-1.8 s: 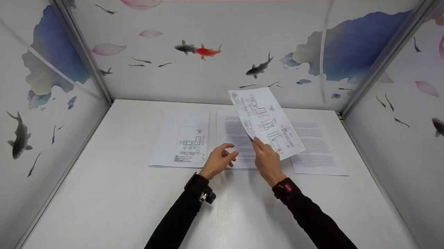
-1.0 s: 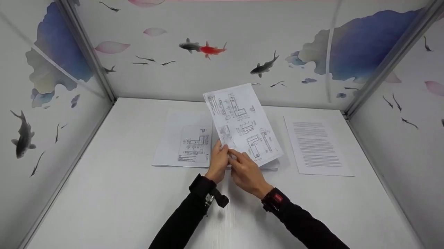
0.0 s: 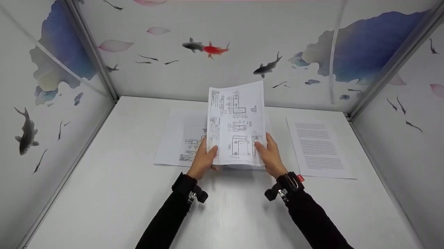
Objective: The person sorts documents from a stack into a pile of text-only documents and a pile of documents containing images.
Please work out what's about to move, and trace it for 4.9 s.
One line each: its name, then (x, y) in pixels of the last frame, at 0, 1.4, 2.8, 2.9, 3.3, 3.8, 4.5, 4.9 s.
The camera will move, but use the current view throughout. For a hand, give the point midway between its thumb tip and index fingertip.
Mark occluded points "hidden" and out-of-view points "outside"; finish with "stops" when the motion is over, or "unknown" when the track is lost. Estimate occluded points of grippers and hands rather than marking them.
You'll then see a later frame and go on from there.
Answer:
technical drawing sheet with red stamp: (237, 126) (189, 133) (189, 137) stops
left hand: (219, 140) (166, 146) (167, 154) (167, 154) (178, 147) (195, 145) (205, 147) (207, 149)
right hand: (259, 137) (209, 159) (208, 167) (209, 167) (227, 160) (278, 150) (306, 156) (308, 155)

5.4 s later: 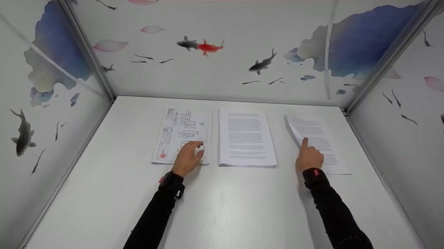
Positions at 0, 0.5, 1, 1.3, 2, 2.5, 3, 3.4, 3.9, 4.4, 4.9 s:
text-only printed sheet: (316, 143) (315, 142) (290, 129) (265, 121) (223, 127) (227, 132) (235, 138) (247, 129) (246, 136) stops
left hand: (208, 148) (218, 151) (228, 152) (240, 148) (237, 132) (230, 135) (225, 137) (226, 142) (227, 152) stops
right hand: (307, 148) (304, 154) (291, 141) (275, 134) (239, 144) (253, 136) (260, 136) (271, 130) (271, 137) (270, 144) (270, 146)

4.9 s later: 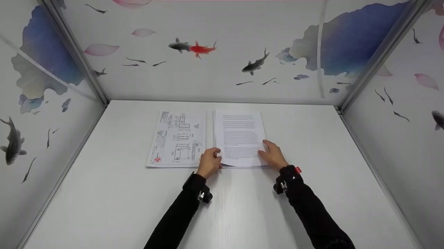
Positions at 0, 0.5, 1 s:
left hand: (224, 155) (228, 160) (225, 165)
right hand: (265, 146) (262, 149) (262, 159)

